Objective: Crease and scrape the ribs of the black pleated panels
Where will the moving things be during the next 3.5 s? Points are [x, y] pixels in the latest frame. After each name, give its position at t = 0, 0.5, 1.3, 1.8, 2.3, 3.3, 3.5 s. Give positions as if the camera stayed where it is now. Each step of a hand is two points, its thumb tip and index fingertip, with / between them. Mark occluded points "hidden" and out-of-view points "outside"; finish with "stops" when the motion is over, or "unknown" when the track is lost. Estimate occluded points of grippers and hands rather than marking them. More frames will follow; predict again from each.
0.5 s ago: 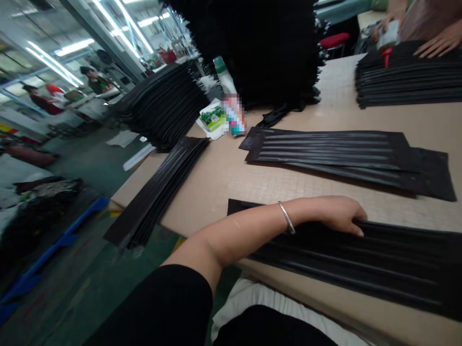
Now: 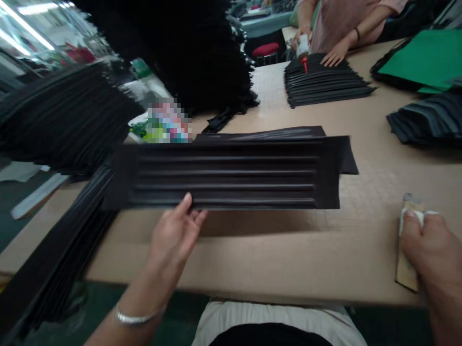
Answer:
black ribbed panel: [227, 174] [247, 237] [233, 244] [239, 238] [252, 237] stops
wooden scraper with white tape: [410, 240] [402, 239] [321, 219] [328, 194] [388, 216] [394, 222] [394, 222]
left hand: [193, 197]/[189, 191] [253, 258]/[263, 262] [297, 227]/[296, 204] [295, 227]/[295, 205] [311, 225]/[319, 212] [304, 213]/[304, 192] [304, 214]/[305, 193]
right hand: [412, 216]/[414, 214] [389, 208]/[394, 216] [313, 211]/[318, 217] [328, 191]/[333, 194] [365, 213]/[379, 196] [327, 222]/[329, 206] [319, 212]/[330, 197]

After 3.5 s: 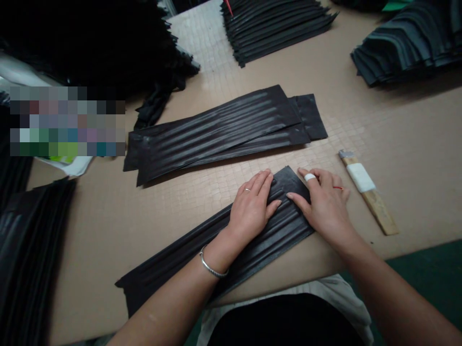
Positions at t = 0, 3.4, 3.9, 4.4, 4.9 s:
black ribbed panel: [230, 244] [225, 257] [219, 259] [218, 257] [229, 242]
left hand: [277, 200]/[274, 176] [162, 277]/[166, 254] [163, 284]/[172, 256] [156, 338]/[174, 309] [176, 257]/[165, 233]

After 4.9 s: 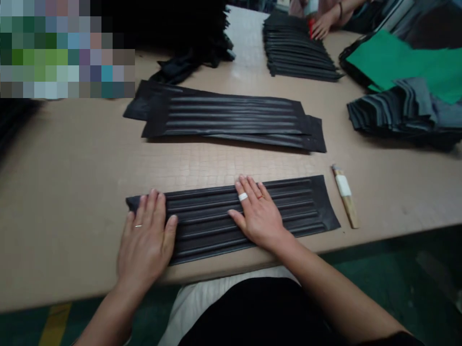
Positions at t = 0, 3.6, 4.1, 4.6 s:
black ribbed panel: [232, 216] outside outside outside
black ribbed panel: [227, 115] [227, 115] [227, 115] [249, 135]
right hand: [229, 212]/[236, 184] [197, 180]/[198, 164] [214, 173]/[208, 161] [249, 151]/[241, 139]

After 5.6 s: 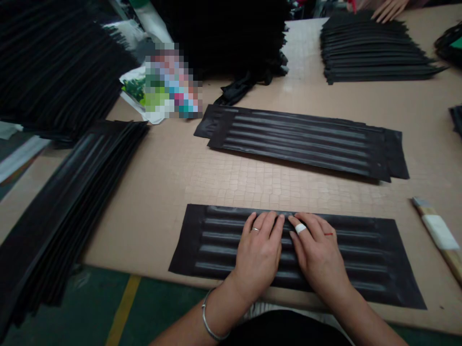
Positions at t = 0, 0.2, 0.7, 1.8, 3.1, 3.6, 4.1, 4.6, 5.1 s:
black ribbed panel: [289, 252] [290, 248] [288, 244] [303, 247] [275, 245] [278, 244] [283, 246] [293, 251] [285, 252]
left hand: [280, 235]/[285, 217] [282, 231]/[287, 216] [286, 231]/[295, 215] [269, 231]/[273, 215] [233, 224]/[241, 212] [228, 223]/[236, 211] [213, 221]/[218, 211] [274, 229]/[280, 217] [231, 226]/[240, 215]
right hand: [294, 233]/[289, 218] [292, 228]/[288, 216] [338, 238]/[335, 218] [326, 232]/[323, 219] [245, 221]/[244, 215] [312, 226]/[310, 216] [364, 231]/[364, 221] [294, 226]/[290, 218] [322, 231]/[322, 221]

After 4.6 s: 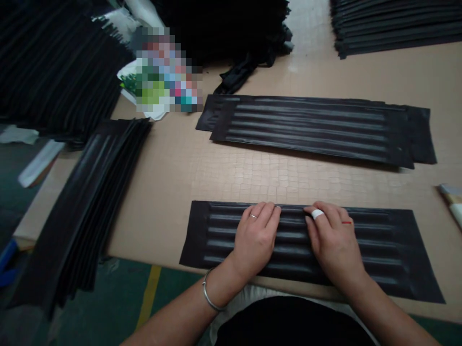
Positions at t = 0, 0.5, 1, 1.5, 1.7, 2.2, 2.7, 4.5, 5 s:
black ribbed panel: [300, 243] [293, 245] [287, 241] [280, 239] [274, 240] [291, 240] [298, 240] [296, 215] [289, 219]
left hand: [279, 221]/[285, 209] [236, 219]/[245, 208] [206, 223]/[211, 206] [209, 225]/[216, 209] [210, 226]/[216, 208] [206, 227]/[216, 209] [244, 246]/[257, 229] [235, 202]/[231, 180] [334, 167]/[325, 158]
right hand: [300, 218]/[297, 209] [330, 222]/[330, 212] [347, 221]/[348, 212] [222, 215]/[220, 211] [258, 215]/[251, 211] [379, 221]/[372, 209] [347, 255]/[330, 235] [340, 219]/[359, 187] [336, 241]/[363, 217]

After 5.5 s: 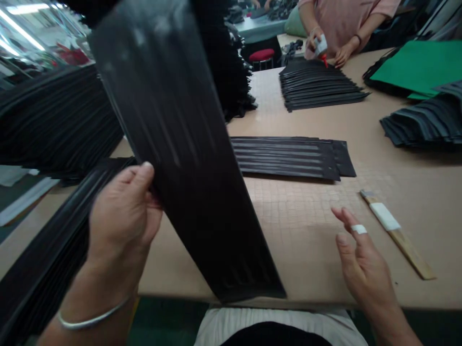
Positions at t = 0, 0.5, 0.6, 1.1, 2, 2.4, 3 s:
black ribbed panel: [188, 154] [218, 240] [220, 234] [262, 247] [260, 243] [255, 243] [255, 245]
left hand: [163, 172]/[165, 175] [172, 229]/[176, 224] [174, 226]/[178, 222] [236, 276]/[239, 290] [242, 226]/[246, 216] [229, 227]/[234, 218] [190, 230]/[197, 220]
right hand: [339, 237]/[345, 210] [255, 299]/[252, 255] [252, 291]/[251, 247] [336, 267]/[326, 232] [250, 224]/[248, 217] [253, 224]/[252, 216] [295, 221]/[298, 214]

